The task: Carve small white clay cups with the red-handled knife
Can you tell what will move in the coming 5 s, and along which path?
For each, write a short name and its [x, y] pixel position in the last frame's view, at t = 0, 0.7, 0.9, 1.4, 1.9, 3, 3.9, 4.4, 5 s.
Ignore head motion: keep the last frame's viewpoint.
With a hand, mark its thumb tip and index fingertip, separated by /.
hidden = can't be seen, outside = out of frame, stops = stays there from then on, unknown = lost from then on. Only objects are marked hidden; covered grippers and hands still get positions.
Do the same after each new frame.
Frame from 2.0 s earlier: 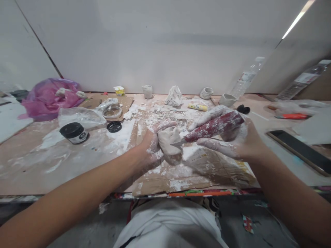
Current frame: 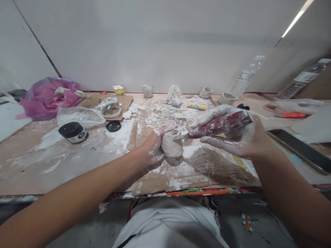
small white clay cup: [172, 144] [172, 144] [171, 143] [171, 143] [166, 136] [173, 147] [173, 147] [167, 140] [171, 134]
red-handled knife: [217, 125] [215, 122] [217, 120] [217, 119] [196, 135] hidden hidden [187, 142] [187, 142]
left hand: [173, 127]/[177, 129] [172, 127]/[177, 129] [172, 127]/[177, 127] [172, 126]/[176, 128] [166, 120]/[171, 118] [180, 128]/[188, 132] [179, 128]/[186, 129] [164, 115]/[180, 122] [161, 114]/[183, 121]
right hand: [198, 141]/[196, 136] [196, 132]/[197, 131] [198, 132]/[200, 128] [196, 130]/[202, 125] [190, 133]/[186, 125] [178, 145]/[178, 146] [177, 143]/[176, 144] [178, 159]/[170, 133] [175, 154]/[175, 124]

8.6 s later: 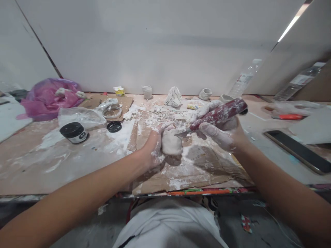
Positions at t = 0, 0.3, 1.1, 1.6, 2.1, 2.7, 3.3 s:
red-handled knife: [214, 116] [207, 126] [211, 126] [211, 121] [210, 126] [218, 119] [217, 127]
right hand: [196, 128]/[199, 122] [189, 142]/[193, 135] [190, 137]/[195, 132] [191, 132]/[195, 130] [190, 142]/[193, 135] [196, 133]/[203, 124] [190, 144]/[199, 131]

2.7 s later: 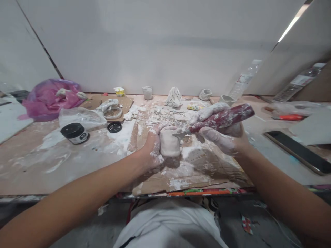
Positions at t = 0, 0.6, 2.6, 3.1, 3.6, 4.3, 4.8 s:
small white clay cup: [170, 142] [171, 143] hidden hidden [166, 132] stops
red-handled knife: [217, 120] [216, 128] hidden [225, 145] [239, 131] [234, 123] [237, 125]
right hand: [196, 134]/[202, 124] [190, 144]/[198, 132] unknown

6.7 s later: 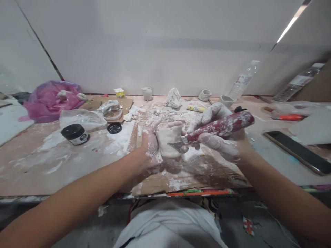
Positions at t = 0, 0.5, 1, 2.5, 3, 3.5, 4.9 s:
red-handled knife: [215, 129] [215, 133] [223, 122] hidden [216, 128] [219, 123] [218, 135]
left hand: [160, 115]/[180, 122] [162, 119]/[177, 124] [160, 122]/[177, 125] [163, 123]/[175, 128] unknown
right hand: [195, 140]/[208, 125] [194, 151]/[207, 128] [198, 139]/[217, 120] unknown

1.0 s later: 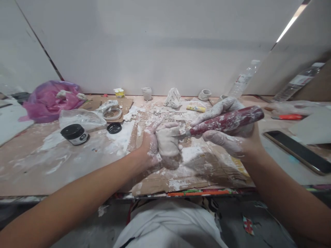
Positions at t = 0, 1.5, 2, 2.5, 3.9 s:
red-handled knife: [222, 122] hidden [216, 128] [219, 123] [218, 135]

